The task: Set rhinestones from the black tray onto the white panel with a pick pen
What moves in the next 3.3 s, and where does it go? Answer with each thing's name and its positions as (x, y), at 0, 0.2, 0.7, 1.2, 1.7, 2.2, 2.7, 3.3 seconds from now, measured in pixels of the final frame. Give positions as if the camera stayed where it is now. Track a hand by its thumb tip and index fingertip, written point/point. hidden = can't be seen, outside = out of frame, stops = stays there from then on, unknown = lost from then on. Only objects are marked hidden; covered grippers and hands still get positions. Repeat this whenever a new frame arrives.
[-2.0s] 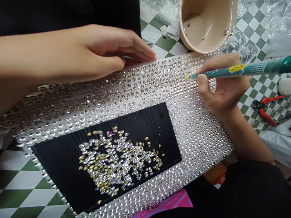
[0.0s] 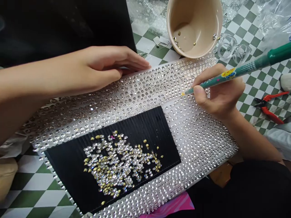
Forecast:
green pick pen with yellow tip: (239, 71) (237, 80) (233, 80) (254, 62) (271, 53) (260, 48) (261, 47) (259, 45)
left hand: (125, 77)/(147, 68) (123, 77)/(144, 68) (126, 82)/(161, 62) (171, 99)/(172, 98) (173, 89)/(171, 94) (175, 90)/(174, 95) (176, 103)/(178, 90) (157, 115)/(155, 122)
right hand: (192, 89)/(193, 92) (189, 91)/(191, 96) (192, 90)/(193, 96) (208, 80)/(206, 88) (219, 72)/(213, 78) (209, 66)/(212, 72) (213, 65)/(212, 69) (207, 62)/(214, 68)

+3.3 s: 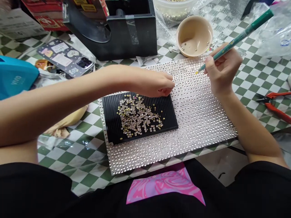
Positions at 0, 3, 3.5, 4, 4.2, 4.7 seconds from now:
green pick pen with yellow tip: (234, 42) (97, 110) (110, 115) (106, 88) (101, 100) (113, 136)
clear plastic wrapper strip: hidden (79, 117) (85, 101) (81, 99) (75, 110) (95, 138)
right hand: (200, 57)/(207, 62) (99, 117)/(87, 121) (115, 108)/(98, 121) (103, 105)/(98, 99) (95, 116)/(95, 112) (105, 148)/(100, 156)

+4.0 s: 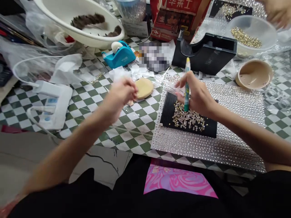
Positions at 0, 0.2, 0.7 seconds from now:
green pick pen with yellow tip: (187, 85) (190, 91) (199, 115)
clear plastic wrapper strip: (167, 85) (170, 90) (173, 112)
right hand: (176, 95)/(177, 89) (177, 99)/(180, 97) (179, 121)/(184, 124)

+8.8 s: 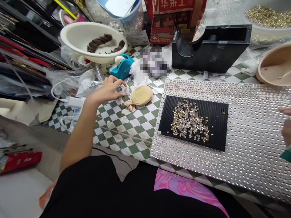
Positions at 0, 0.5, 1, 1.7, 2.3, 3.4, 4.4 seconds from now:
green pick pen with yellow tip: hidden hidden hidden (278, 101) (149, 66) (179, 85) (221, 108)
clear plastic wrapper strip: (125, 91) (109, 78) (137, 63) (96, 56) (70, 66) (158, 88) (198, 105)
crumpled white tissue: (138, 73) (131, 63) (163, 64) (135, 66) (140, 75) (141, 79) (141, 77)
left hand: (127, 92)/(125, 85) (114, 77)/(111, 73) (128, 61)/(127, 57) (83, 53)/(79, 53) (72, 66)/(65, 67) (150, 89)/(151, 86) (185, 110)/(196, 110)

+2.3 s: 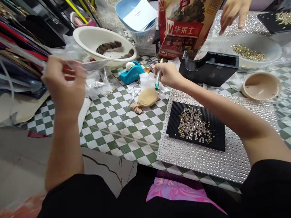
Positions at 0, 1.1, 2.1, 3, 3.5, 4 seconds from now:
green pick pen with yellow tip: (159, 75) (191, 93) (227, 112) (194, 97) outside outside
clear plastic wrapper strip: (89, 65) (170, 94) (208, 109) (193, 87) (169, 80) (150, 74)
crumpled white tissue: (148, 81) (156, 84) (156, 83) (156, 83) hidden hidden
left hand: (92, 66)/(82, 66) (162, 94)/(161, 92) (195, 113)/(205, 114) (194, 104)/(189, 94) unknown
right hand: (157, 77)/(154, 77) (170, 92)/(172, 93) (210, 110)/(199, 108) (189, 90)/(178, 90) outside outside

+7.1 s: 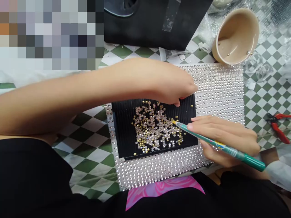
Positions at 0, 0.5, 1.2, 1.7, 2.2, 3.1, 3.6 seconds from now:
green pick pen with yellow tip: (218, 145) (214, 149) (270, 77) (254, 87) (256, 87) (228, 113) (208, 131)
left hand: (174, 102)/(175, 99) (174, 103)/(177, 101) (170, 96)/(173, 98) (176, 91)/(176, 100) (176, 92)/(176, 100) (175, 94)/(175, 99) unknown
right hand: (200, 136)/(188, 133) (197, 142)/(181, 131) (255, 76)/(249, 66) (239, 86)/(236, 76) (240, 85)/(236, 76) unknown

